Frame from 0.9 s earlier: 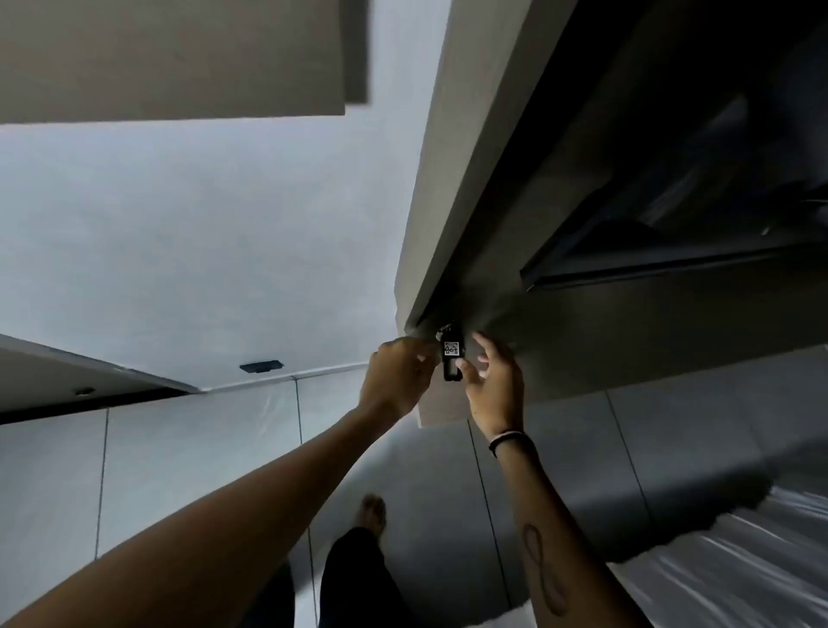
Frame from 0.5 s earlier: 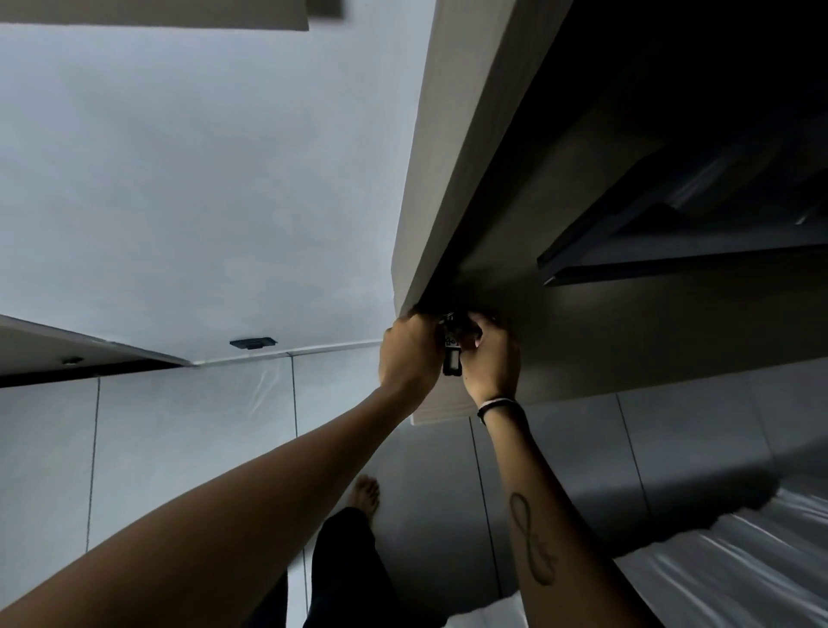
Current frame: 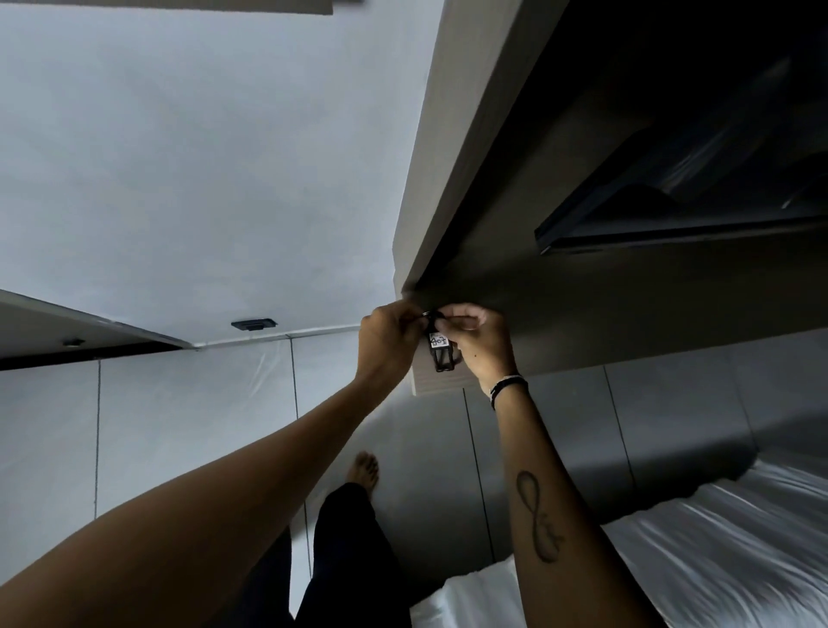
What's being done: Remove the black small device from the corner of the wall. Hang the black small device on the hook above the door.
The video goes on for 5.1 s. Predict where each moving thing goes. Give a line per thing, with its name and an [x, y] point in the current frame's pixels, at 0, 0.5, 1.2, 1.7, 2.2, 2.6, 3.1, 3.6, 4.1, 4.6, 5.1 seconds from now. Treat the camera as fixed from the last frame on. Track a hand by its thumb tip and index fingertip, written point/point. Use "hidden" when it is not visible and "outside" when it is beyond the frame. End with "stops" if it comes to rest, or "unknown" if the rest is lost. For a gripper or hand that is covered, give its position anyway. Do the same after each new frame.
black key fob with white label: [440, 343] [255, 313] hidden hidden hidden hidden hidden hidden hidden hidden hidden
left hand: [417, 320]/[423, 319] [227, 294]/[220, 294] unknown
right hand: [442, 329]/[441, 318] [239, 285]/[256, 285] unknown

